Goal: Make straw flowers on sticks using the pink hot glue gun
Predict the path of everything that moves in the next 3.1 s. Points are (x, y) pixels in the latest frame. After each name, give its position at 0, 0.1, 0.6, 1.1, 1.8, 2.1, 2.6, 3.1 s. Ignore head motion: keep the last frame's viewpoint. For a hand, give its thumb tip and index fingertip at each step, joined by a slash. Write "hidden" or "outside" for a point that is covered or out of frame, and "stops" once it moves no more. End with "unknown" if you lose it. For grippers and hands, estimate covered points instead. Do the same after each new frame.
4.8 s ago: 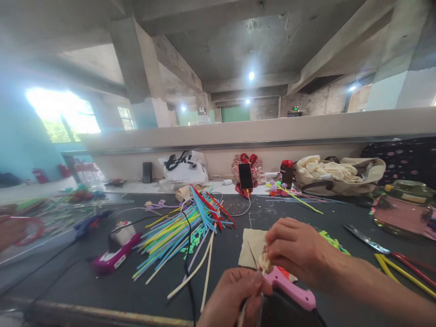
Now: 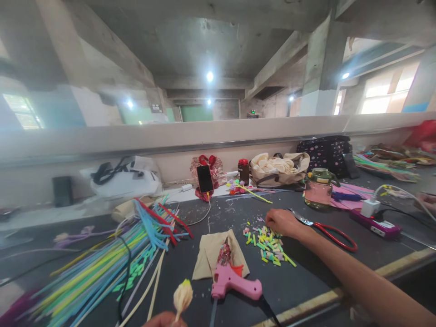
small pale straw piece: hidden hidden (269, 220) (256, 242) (221, 280) (198, 304) (195, 315) (191, 311)
right hand: (265, 222)/(264, 220) (265, 219)/(264, 219) (268, 218)/(265, 219) (255, 241)/(255, 244) (198, 316)/(197, 323) (196, 309)/(202, 315) (195, 312)/(202, 314) (214, 276)/(207, 283)

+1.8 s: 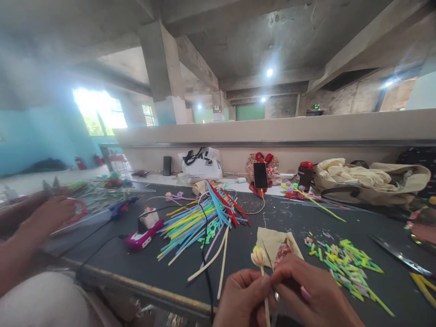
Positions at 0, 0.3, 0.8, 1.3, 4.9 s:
cream straw flower on a stick: (259, 258) (257, 256) (262, 259) (253, 257) (277, 247)
small pale straw piece: (292, 271) (272, 279) (276, 286) (271, 281) hidden
left hand: (268, 277)/(268, 293) (268, 274)/(267, 294) (271, 278)/(269, 290) (262, 276)/(261, 295) (281, 270)/(282, 275)
right hand: (276, 289)/(274, 294) (272, 282)/(276, 291) (279, 284)/(280, 290) (291, 264)/(283, 267) unknown

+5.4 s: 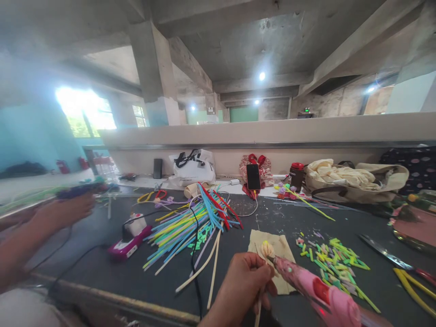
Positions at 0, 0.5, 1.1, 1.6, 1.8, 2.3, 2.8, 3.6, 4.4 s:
cream straw flower on a stick: (267, 251) (254, 250) (273, 263) (278, 265) (287, 278) (295, 294) (298, 300) (297, 304) (298, 306)
pink hot glue gun: hidden (293, 278) (284, 281) stops
small pale straw piece: hidden (265, 271) (287, 294) (290, 295) hidden hidden hidden hidden hidden
left hand: (274, 269)/(272, 280) (262, 265)/(260, 278) (285, 281)/(282, 297) (288, 289)/(284, 308) (286, 299)/(282, 317) (278, 305)/outside (278, 308)/outside (280, 306)/(284, 324) (281, 307)/(285, 326)

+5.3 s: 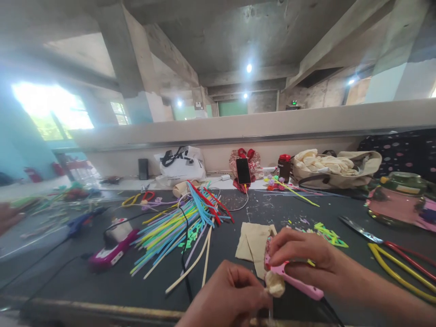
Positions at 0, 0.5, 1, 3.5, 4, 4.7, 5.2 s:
cream straw flower on a stick: (275, 284) (258, 263) (260, 262) (243, 223) (245, 228) (249, 228) (246, 235)
left hand: (273, 298)/(267, 311) (252, 270)/(254, 290) (252, 267)/(255, 294) (228, 269)/(230, 274) (229, 272)/(226, 269) (239, 289)/(232, 277) (239, 258)/(241, 249)
right hand: (286, 269)/(272, 272) (286, 243)/(271, 238) (275, 293)/(249, 250) (249, 246)/(254, 263) (251, 251)/(253, 269) (259, 251)/(258, 268) (256, 258)/(256, 274)

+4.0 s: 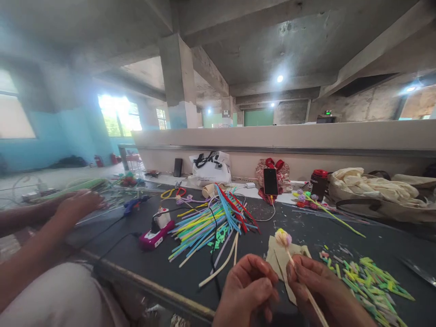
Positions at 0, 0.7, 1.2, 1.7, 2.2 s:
cream straw flower on a stick: (283, 240) (288, 241) (284, 248) (279, 252) (285, 246)
left hand: (273, 280)/(266, 277) (279, 302)/(273, 287) (278, 270)/(278, 261) (284, 270)/(280, 277) (260, 264)/(262, 284)
right hand: (292, 265)/(293, 285) (301, 268)/(299, 287) (297, 275)/(296, 292) (293, 278)/(295, 296) (295, 270)/(298, 290)

